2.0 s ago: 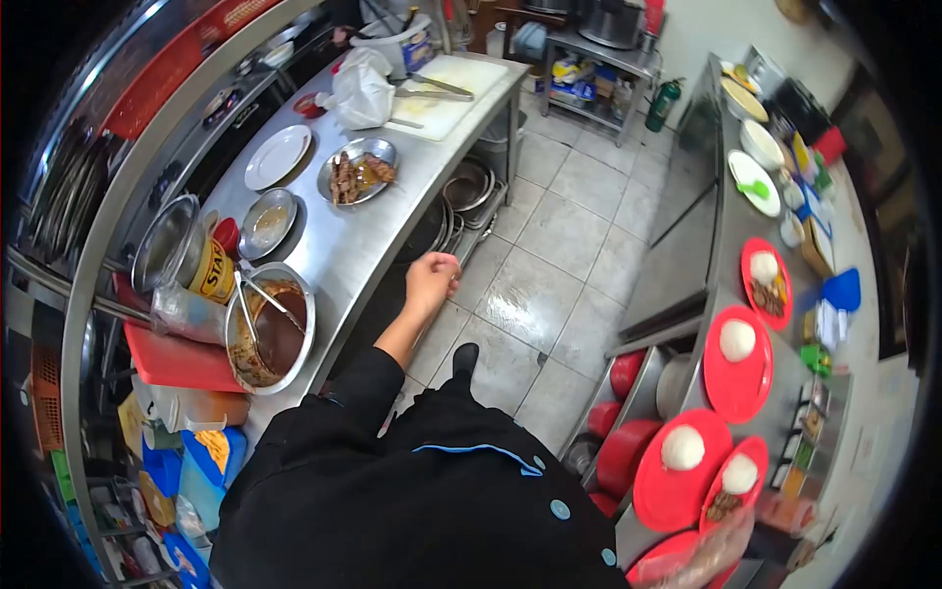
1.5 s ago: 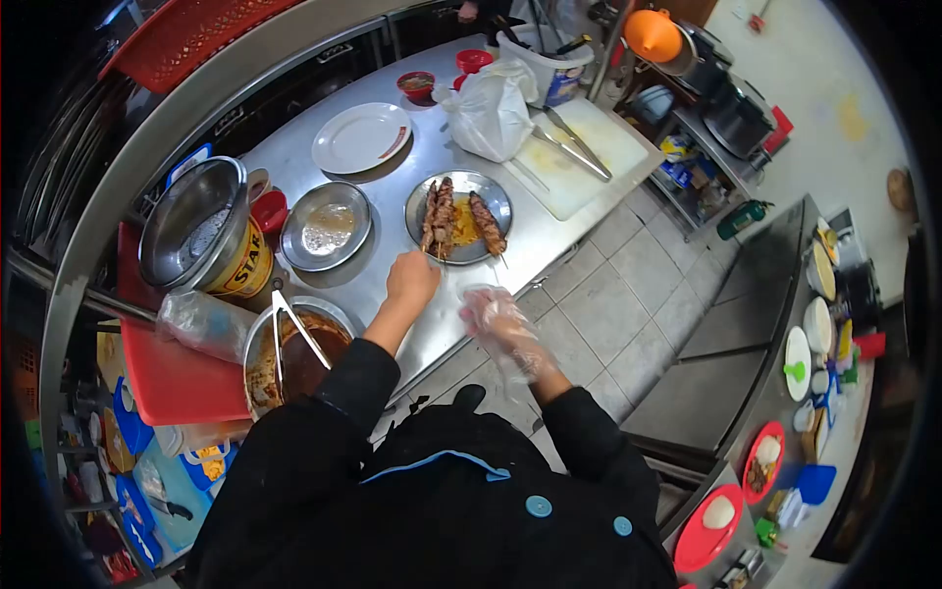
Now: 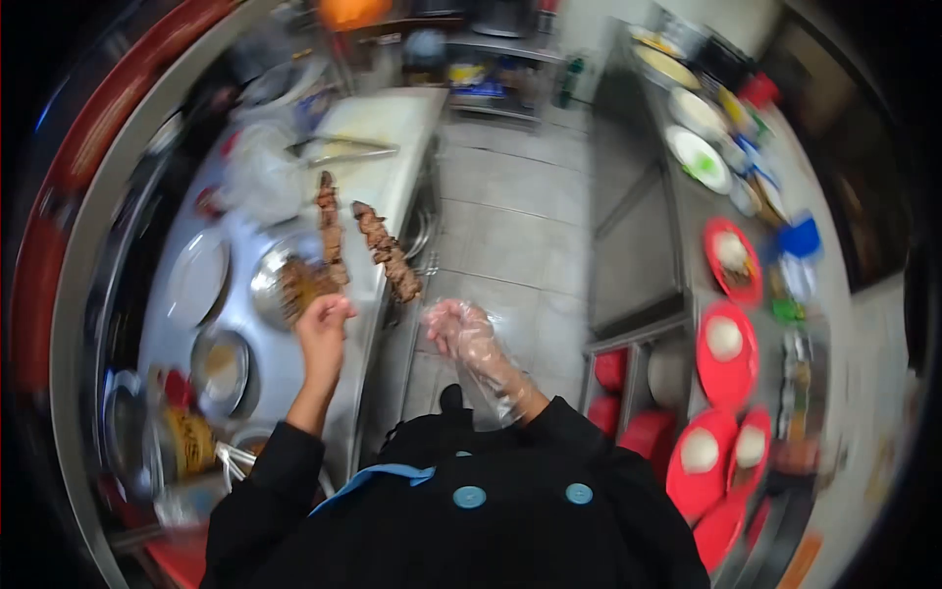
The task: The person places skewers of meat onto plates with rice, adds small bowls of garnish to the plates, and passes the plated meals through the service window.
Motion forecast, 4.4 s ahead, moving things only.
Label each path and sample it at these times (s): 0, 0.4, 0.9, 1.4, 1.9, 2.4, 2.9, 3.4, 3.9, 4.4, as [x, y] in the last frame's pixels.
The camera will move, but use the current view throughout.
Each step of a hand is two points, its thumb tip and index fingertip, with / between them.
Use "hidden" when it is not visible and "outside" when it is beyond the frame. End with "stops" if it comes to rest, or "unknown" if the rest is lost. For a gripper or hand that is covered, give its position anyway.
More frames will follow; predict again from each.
grilled meat skewer: [330, 230] [730, 429] [706, 481] [700, 476] stops
grilled meat skewer: [386, 252] [731, 465] [703, 493] stops
small metal tongs: hidden hidden [800, 373] [800, 373] [800, 373] [815, 367] [820, 375] [811, 372] [822, 371] [823, 406]
left hand: [344, 301]/[346, 302] [680, 455]/[677, 452] [682, 491]/[678, 489] [684, 481]/[683, 469] [653, 329]/[651, 317] [549, 304]/[541, 300] [641, 292]/[631, 294] [720, 341]/[717, 348] [716, 339]/[708, 343] [613, 298]/[605, 294]
right hand: [434, 313]/[431, 319] [698, 517]/[695, 515] [681, 513]/[673, 510] [693, 505]/[680, 515] [807, 374]/[804, 386] [817, 379]/[815, 384] [822, 388]/[823, 390] [813, 384]/[811, 390] [821, 385]/[822, 389] [825, 422]/[825, 424]

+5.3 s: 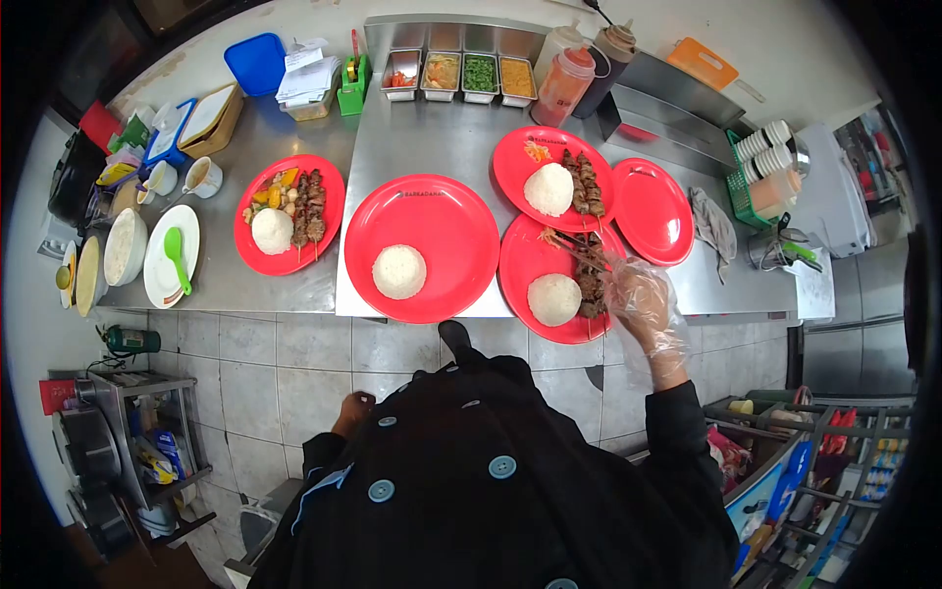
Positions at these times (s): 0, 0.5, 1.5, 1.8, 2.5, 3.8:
small metal tongs: [577, 247] [570, 247] [452, 69] [452, 56] [446, 61] [579, 264]
white paper order slip: hidden hidden [257, 39] [257, 39] [259, 53] [324, 108]
left hand: [374, 398]/[371, 398] [367, 411]/[360, 410] [245, 347]/[232, 334] [196, 186]/[192, 170] [271, 26]/[276, 21] [325, 71]/[327, 68]
right hand: [610, 279]/[609, 257] [589, 270]/[592, 260] [465, 74]/[468, 73] [464, 68]/[468, 68] [449, 67]/[458, 71] [592, 289]/[600, 289]

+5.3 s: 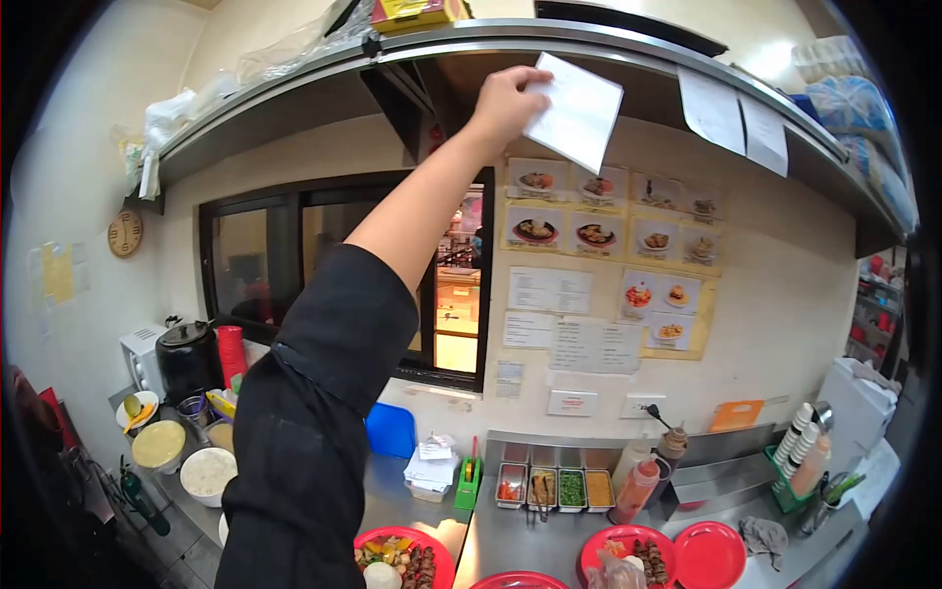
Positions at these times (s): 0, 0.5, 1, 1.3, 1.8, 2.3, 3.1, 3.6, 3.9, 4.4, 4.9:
white paper order slip: [574, 112] [587, 92] hidden hidden hidden hidden hidden hidden hidden hidden hidden
red plate with rice, skewers and vegetables: [400, 564] [400, 564] [400, 564] [400, 564] [400, 564] [398, 567] [392, 567] [396, 552] [385, 547] [346, 516] [307, 445]
black-framed sliding window pane: [368, 221] [368, 221] [368, 221] [368, 221] [368, 221] [368, 221] [368, 221] [368, 221] [368, 221] [368, 221] [376, 301]
left hand: [548, 107]/[554, 83] [564, 62]/[536, 31] unknown
right hand: [589, 578]/[601, 568] outside unknown

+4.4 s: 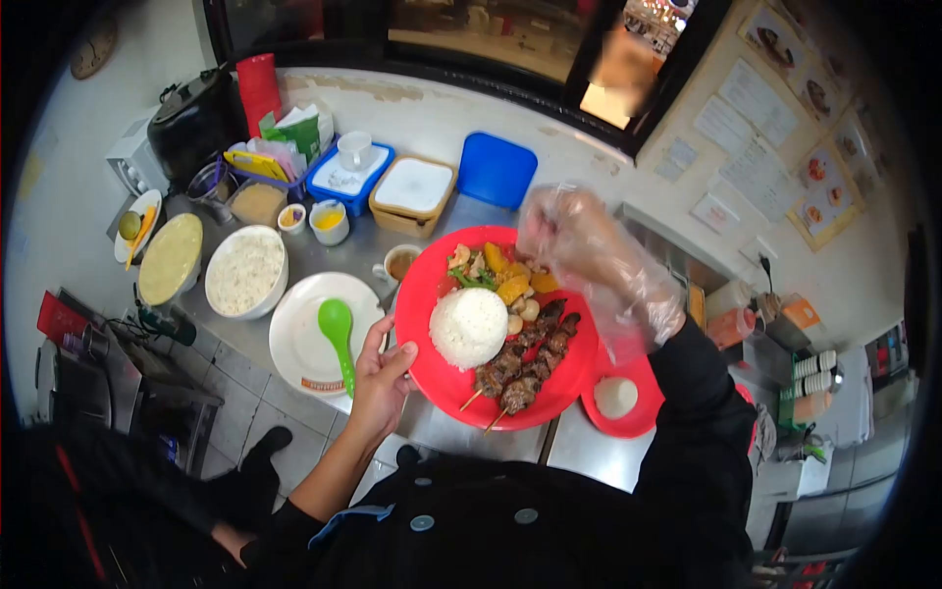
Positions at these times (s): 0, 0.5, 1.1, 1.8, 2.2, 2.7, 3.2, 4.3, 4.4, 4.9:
red plate with rice, skewers and vegetables: [496, 327] [431, 209] [544, 98] [549, 76] [549, 76] [549, 76] [549, 76] [549, 76] [549, 76] hidden
black-framed sliding window pane: [493, 32] [496, 5] outside stops
small red bowl: hidden hidden hidden hidden hidden [258, 61] [253, 61] [208, 131] [203, 137] [173, 153]
small red bowl: hidden hidden hidden hidden hidden hidden hidden [213, 123] [212, 131] [186, 118]
left hand: [413, 346]/[407, 314] [338, 200]/[335, 186] [517, 92]/[506, 89] [454, 92]/[447, 93] [254, 71]/[244, 67] [260, 70]/[253, 57] [255, 70]/[249, 55] [205, 138]/[216, 119] [199, 146]/[208, 126] [186, 163]/[171, 143]
right hand: [546, 253]/[527, 244] [583, 65]/[571, 73] [657, 267]/[648, 257] [599, 337]/[593, 324] [519, 337]/[525, 331] [401, 320]/[415, 292] [246, 134]/[248, 125] [213, 128]/[217, 123] [210, 133]/[221, 126] [180, 141]/[186, 128]

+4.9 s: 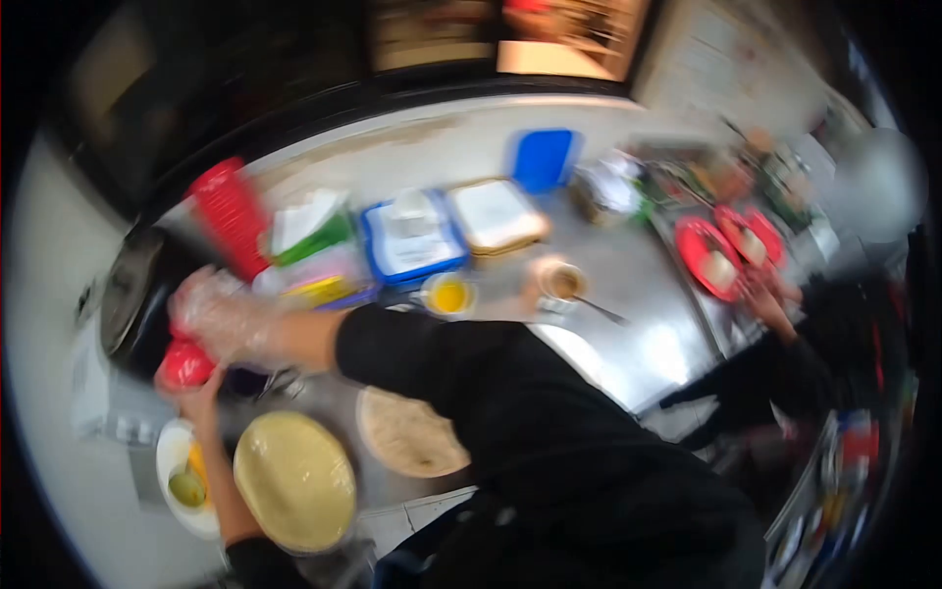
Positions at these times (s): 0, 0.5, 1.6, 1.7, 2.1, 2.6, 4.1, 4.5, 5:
small red bowl: [185, 368] [398, 223] [711, 227] [710, 227] [702, 229] [729, 218] [746, 220] [746, 220] [743, 212]
small red bowl: [194, 302] [641, 254] [791, 264] [794, 264] [789, 251] [805, 249] [767, 273] stops
left hand: [218, 366]/[168, 357] [432, 267]/[375, 177] [719, 250]/[706, 208] [717, 250]/[705, 209] [709, 249]/[697, 211] [732, 236]/[725, 200] [742, 238]/[738, 232] [745, 250]/[741, 253] [750, 241]/[737, 230]
right hand: [214, 340]/[207, 315] [665, 245]/[645, 238] [800, 263]/[796, 265] [801, 263]/[798, 264] [756, 282]/[755, 272] [783, 268]/[782, 261] [773, 281]/[779, 278] [770, 286]/[772, 282] [766, 286]/[769, 282]

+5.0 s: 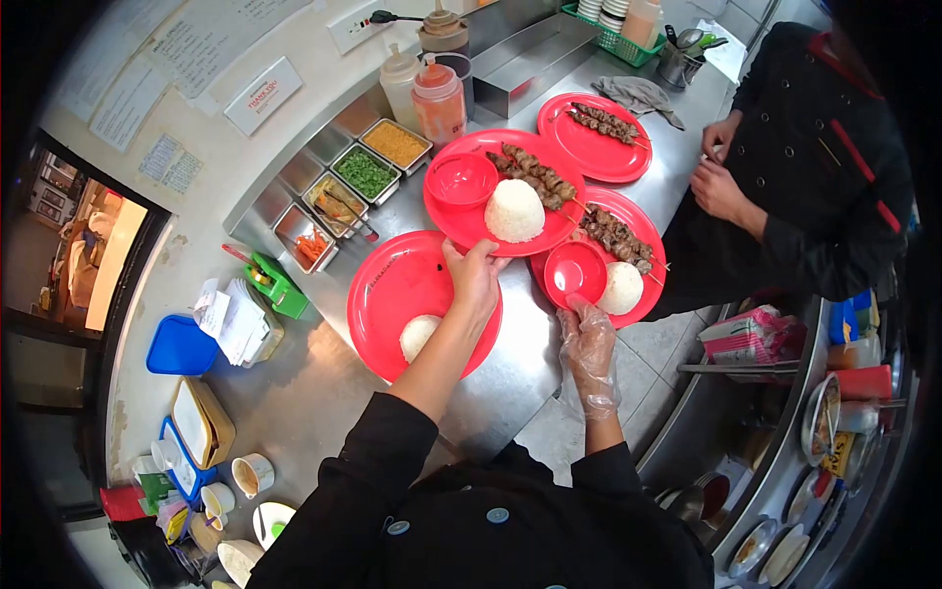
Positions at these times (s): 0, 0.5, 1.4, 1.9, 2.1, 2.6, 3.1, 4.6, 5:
small red bowl: [462, 180] [328, 234] [239, 366] [241, 360] [239, 361] [246, 323] [272, 286] [280, 427] [282, 423]
small red bowl: [574, 275] [568, 258] hidden hidden hidden hidden hidden hidden [545, 265]
oval red plate with rice and skewers: [505, 193] [406, 240] [292, 355] [292, 350] [290, 351] [300, 319] [332, 290] [317, 416] [318, 414]
left hand: [493, 240]/[464, 224] [359, 335]/[337, 299] [276, 435]/[257, 412] [276, 428]/[258, 408] [274, 427]/[256, 407] [272, 394]/[255, 372] [289, 366]/[273, 340] [305, 475]/[290, 456] [304, 472]/[296, 463]
right hand: [566, 311]/[574, 298] [558, 283]/[569, 264] [354, 160]/[349, 164] [357, 170]/[353, 167] [346, 162]/[340, 162] [346, 151]/[343, 145] [248, 274]/[247, 269] [352, 151]/[351, 149] [538, 159]/[534, 154]

